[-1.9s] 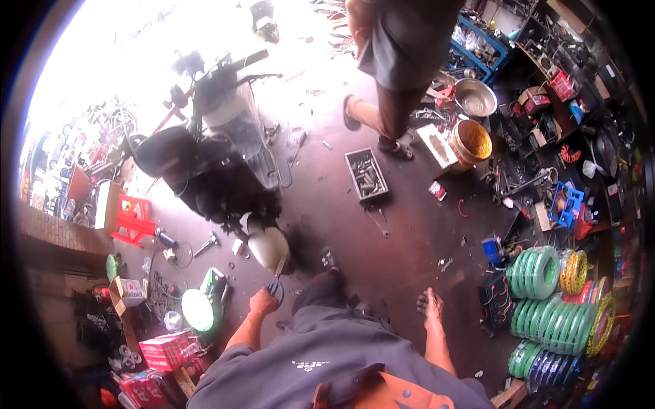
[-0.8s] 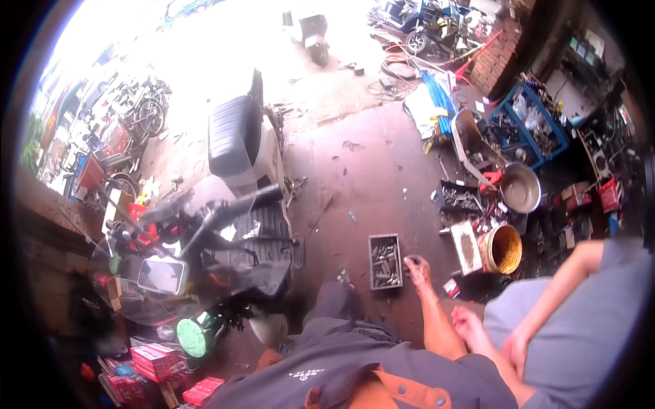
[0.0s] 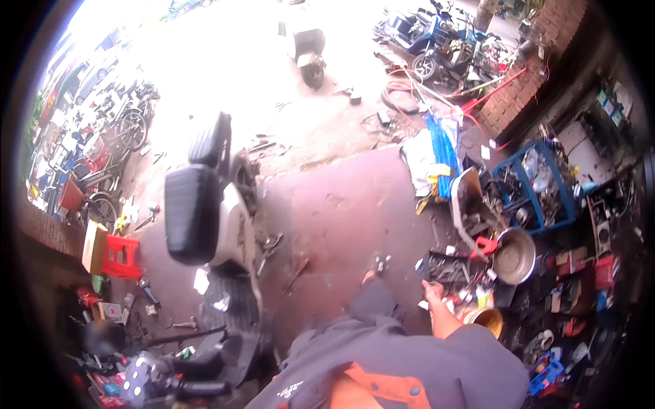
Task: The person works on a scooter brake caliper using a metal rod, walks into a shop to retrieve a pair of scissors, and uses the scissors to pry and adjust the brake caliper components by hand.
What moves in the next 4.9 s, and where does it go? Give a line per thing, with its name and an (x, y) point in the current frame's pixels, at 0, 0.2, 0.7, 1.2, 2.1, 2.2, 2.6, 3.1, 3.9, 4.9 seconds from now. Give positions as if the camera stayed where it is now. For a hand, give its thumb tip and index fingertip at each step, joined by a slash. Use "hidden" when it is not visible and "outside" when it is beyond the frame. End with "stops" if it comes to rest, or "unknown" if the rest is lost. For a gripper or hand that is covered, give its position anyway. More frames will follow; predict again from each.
large blue-handled scissors: hidden hidden hidden (278, 131) (301, 106) (298, 91) (316, 71) (349, 70) (341, 51) (329, 95)
left hand: (287, 364)/(281, 364) (293, 346)/(285, 345) (293, 260)/(282, 261) (285, 137)/(274, 139) (305, 111)/(303, 114) (303, 93)/(299, 95) (323, 70)/(318, 73) (350, 69)/(351, 69) (343, 50)/(343, 51) (333, 94)/(329, 96)
right hand: (423, 284)/(425, 291) (425, 228)/(425, 236) (422, 179)/(426, 188) (434, 195)/(436, 207) (403, 92)/(407, 99) (404, 100)/(407, 105) (403, 75)/(406, 79) (382, 35)/(383, 38) (340, 37)/(341, 41) (322, 76)/(320, 70)

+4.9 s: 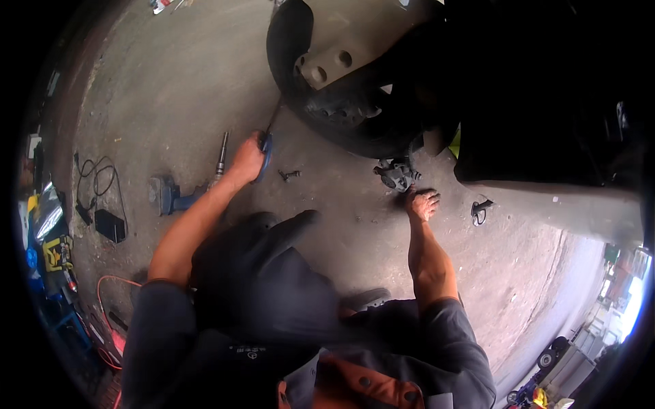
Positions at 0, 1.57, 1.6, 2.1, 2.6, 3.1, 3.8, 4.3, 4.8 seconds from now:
large blue-handled scissors: (267, 138) (229, 176) (229, 175) (232, 182) (229, 179) (229, 178) (249, 140) (250, 146) (255, 147)
grey metal brake caliper: (397, 175) (317, 175) (319, 174) (329, 158) (313, 144) (303, 141) (291, 148) (316, 172) (304, 174)
left hand: (263, 153)/(262, 139) (221, 198)/(225, 164) (219, 200)/(224, 165) (214, 207)/(227, 172) (216, 206)/(224, 171) (209, 203)/(225, 165) (267, 151)/(247, 117) (270, 168)/(255, 132) (273, 168)/(277, 149)
right hand: (410, 182)/(437, 191) (362, 149)/(315, 144) (364, 149)/(317, 144) (372, 143)/(329, 123) (352, 143)/(319, 119) (332, 141)/(312, 121) (332, 137)/(304, 121) (364, 146)/(308, 142) (349, 140)/(303, 136)

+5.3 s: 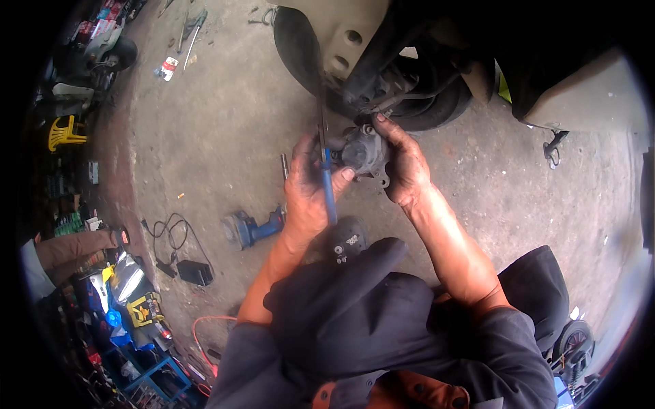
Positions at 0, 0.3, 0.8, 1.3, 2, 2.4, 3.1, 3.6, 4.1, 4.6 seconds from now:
large blue-handled scissors: (324, 155) (291, 179) (290, 181) (286, 178) (290, 178) (285, 182) (289, 191) (293, 186) (291, 184) (295, 190)
grey metal brake caliper: (363, 153) (386, 147) (379, 150) (376, 150) (373, 151) (367, 152) (361, 153) (361, 148) stops
left hand: (350, 168)/(320, 128) (307, 192)/(286, 158) (270, 210)/(281, 171) (257, 210)/(274, 164) (261, 210)/(273, 167) (263, 217)/(271, 176) (274, 221)/(276, 184) (278, 216)/(282, 181) (278, 210)/(281, 182) (287, 218)/(293, 190)
right hand: (388, 111)/(358, 120) (413, 112)/(377, 109) (406, 113)/(372, 108) (403, 116)/(372, 110) (401, 117)/(368, 111) (387, 120)/(364, 116) (371, 120)/(370, 122) (372, 121)/(374, 124) stops

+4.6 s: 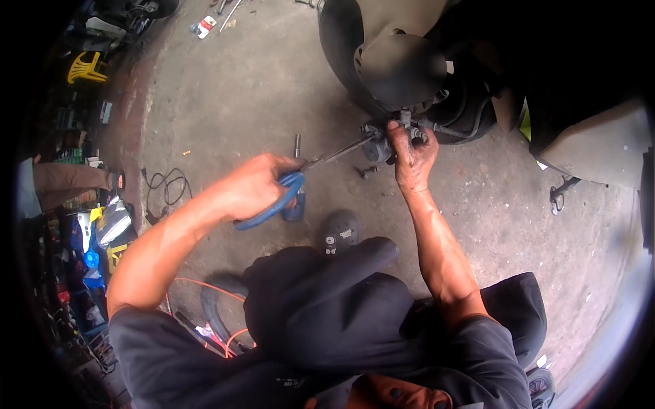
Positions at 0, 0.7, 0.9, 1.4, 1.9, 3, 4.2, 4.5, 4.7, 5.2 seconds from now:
large blue-handled scissors: (305, 169) (323, 175) (304, 173) (262, 144) (279, 125) (303, 127) (308, 127) (310, 125) (309, 125) (315, 125)
grey metal brake caliper: (380, 144) (376, 137) (376, 144) (374, 152) (384, 160) (376, 155) (373, 150) stops
left hand: (291, 194)/(302, 169) (321, 209)/(322, 182) (302, 203)/(307, 177) (228, 167)/(260, 122) (240, 115)/(297, 91) (270, 127)/(312, 93) (265, 143)/(310, 96) (269, 142)/(317, 97) (271, 141)/(318, 96) (277, 139)/(323, 98)
right hand: (393, 123)/(396, 127) (386, 120)/(394, 118) (388, 123)/(392, 122) (395, 121)/(382, 116) (396, 120)/(378, 123) (389, 119)/(375, 120) (390, 116)/(378, 114) stops

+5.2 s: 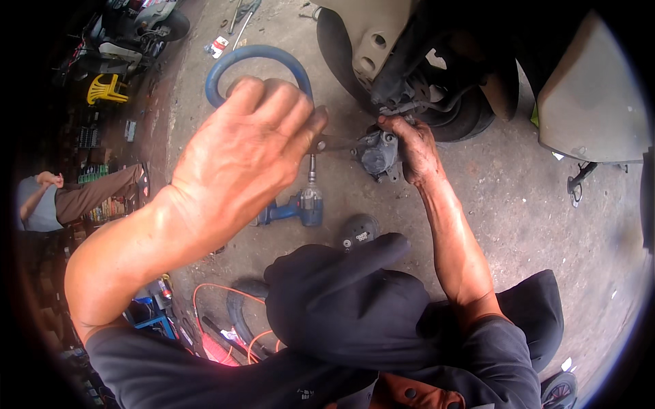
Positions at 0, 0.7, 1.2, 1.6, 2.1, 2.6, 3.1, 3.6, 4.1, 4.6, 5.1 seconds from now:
large blue-handled scissors: (308, 134) (279, 179) (344, 149) (360, 151) (363, 162) (286, 179) (313, 211) (330, 206) (336, 199) (328, 180) (321, 198)
grey metal brake caliper: (379, 153) (384, 159) (388, 167) (392, 170) (397, 178) (386, 161) (385, 161) (383, 152) (389, 148) (382, 142) (386, 149)
left hand: (276, 149)/(314, 109) (293, 206)/(289, 176) (335, 172)/(331, 132) (349, 179)/(344, 139) (349, 157)/(386, 155) (296, 185)/(303, 171) (331, 198)/(333, 176) (347, 184)/(348, 165) (355, 178)/(355, 159) (351, 157)/(346, 141) (341, 177)/(345, 156)
right hand: (388, 121)/(382, 117) (396, 126)/(384, 118) (405, 135)/(377, 122) (404, 139)/(382, 127) (405, 145)/(383, 131) (406, 122)/(387, 122) (400, 123)/(389, 124) (404, 117)/(398, 122) (412, 115)/(406, 120) (407, 114)/(398, 112) (406, 116)/(397, 120)

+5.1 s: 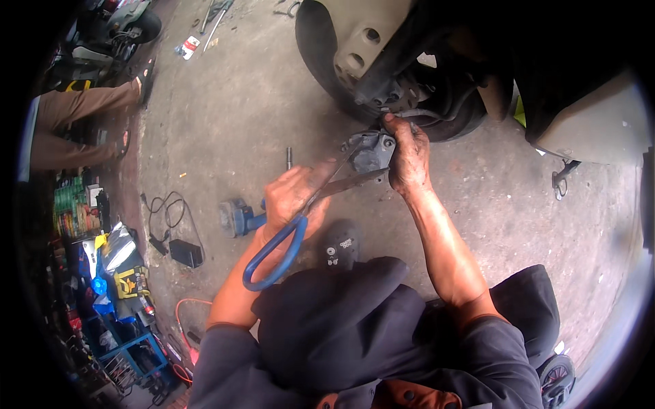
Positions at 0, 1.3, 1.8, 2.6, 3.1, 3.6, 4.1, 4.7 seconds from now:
large blue-handled scissors: (305, 210) (315, 197) (282, 188) (280, 215) (284, 203) (280, 200) (290, 194) (289, 194)
grey metal brake caliper: (370, 151) (388, 176) (369, 167) (364, 160) (362, 159) stops
left hand: (325, 185)/(329, 163) (352, 176)/(344, 154) (323, 169)/(313, 149) (321, 197)/(315, 176) (321, 191)/(314, 171) (320, 190)/(313, 175) (326, 184)/(318, 166) (324, 184)/(316, 166)
right hand: (392, 117)/(381, 120) (415, 138)/(384, 135) (382, 130)/(357, 136) (378, 125)/(356, 135) stops

